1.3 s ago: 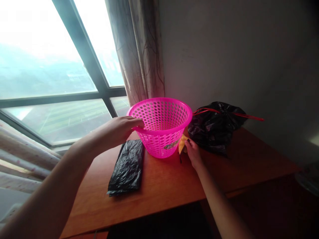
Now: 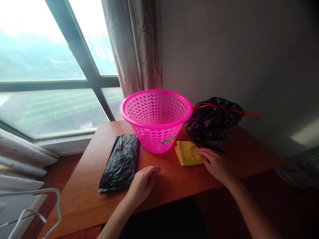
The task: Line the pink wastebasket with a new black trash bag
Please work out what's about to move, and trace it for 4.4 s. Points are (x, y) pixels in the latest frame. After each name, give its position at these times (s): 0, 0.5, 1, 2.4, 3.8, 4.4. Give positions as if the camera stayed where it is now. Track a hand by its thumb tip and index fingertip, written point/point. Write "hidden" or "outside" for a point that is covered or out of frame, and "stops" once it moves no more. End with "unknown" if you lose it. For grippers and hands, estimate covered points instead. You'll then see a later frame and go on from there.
yellow cloth with black trim: (189, 153) (189, 152) (188, 155) (194, 182) (197, 178) (195, 176)
left hand: (152, 177)/(161, 174) (172, 178)/(180, 170) (177, 172)/(184, 166) (187, 189)/(198, 187) (177, 171)/(181, 170) (171, 165)/(174, 162)
right hand: (204, 158)/(194, 154) (182, 154)/(180, 152) (182, 164)/(179, 162) (204, 180)/(203, 173) (212, 168)/(210, 164) (212, 165)/(212, 165)

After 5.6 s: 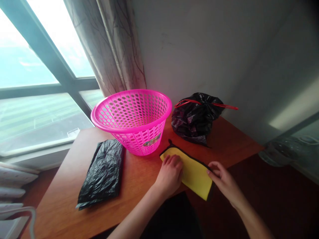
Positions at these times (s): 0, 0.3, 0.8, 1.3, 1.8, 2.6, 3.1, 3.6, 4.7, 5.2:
yellow cloth with black trim: (189, 172) (190, 174) (181, 155) (180, 156) (178, 156) (182, 155) (180, 157) stops
new black trash bag: (102, 173) (102, 173) (102, 173) (102, 173) (102, 173) (103, 173) (98, 190) (93, 198) (85, 195) (83, 197)
left hand: (183, 172)/(185, 168) (189, 176)/(187, 158) (168, 155)/(175, 146) (170, 155)/(170, 148) (178, 166)/(178, 158) (97, 190)/(90, 178) (75, 206)/(76, 189) (45, 213)/(63, 197) (62, 201)/(65, 197) (72, 189)/(77, 177)
right hand: (208, 170)/(208, 167) (206, 179)/(201, 169) (188, 147)/(186, 141) (186, 151)/(181, 147) (183, 154)/(178, 149) (174, 159)/(170, 153) (139, 179)/(125, 170) (115, 176)/(100, 179) (54, 148)/(68, 125) (68, 221)/(80, 180)

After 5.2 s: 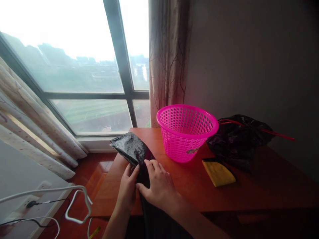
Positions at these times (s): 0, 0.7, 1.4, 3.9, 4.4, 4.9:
new black trash bag: (144, 174) (149, 181) (151, 181) hidden (169, 120) (177, 127)
left hand: (141, 164)/(140, 159) (146, 167)/(142, 160) (148, 169)/(143, 157) unknown
right hand: (139, 186)/(145, 161) (158, 171)/(145, 160) (152, 166)/(150, 164) unknown

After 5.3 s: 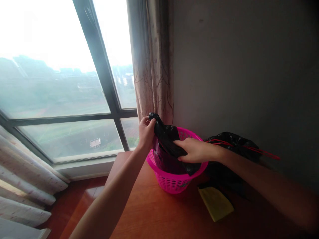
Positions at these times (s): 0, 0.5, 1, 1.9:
new black trash bag: (172, 149) (172, 146) (180, 151) (176, 148)
left hand: (156, 118)/(154, 118) (157, 120)/(157, 123) (171, 124)/(172, 123) (140, 139)/(139, 131)
right hand: (180, 160)/(171, 151) (174, 137)/(168, 142) (169, 129)/(167, 122) (226, 133)/(223, 126)

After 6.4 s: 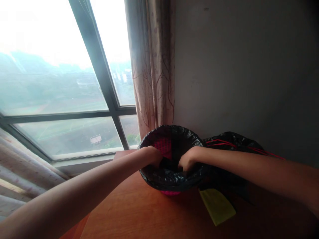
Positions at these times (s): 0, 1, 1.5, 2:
pink plastic wastebasket: (171, 169) (171, 169) (181, 157) (192, 150)
new black trash bag: (171, 159) (170, 160) (182, 146) (193, 138)
left hand: (160, 167)/(157, 165) (149, 189)/(142, 178) (176, 177)/(164, 163) (188, 170)/(176, 155)
right hand: (182, 172)/(180, 169) (207, 184)/(206, 176) (194, 173)/(198, 159) (218, 200)/(211, 189)

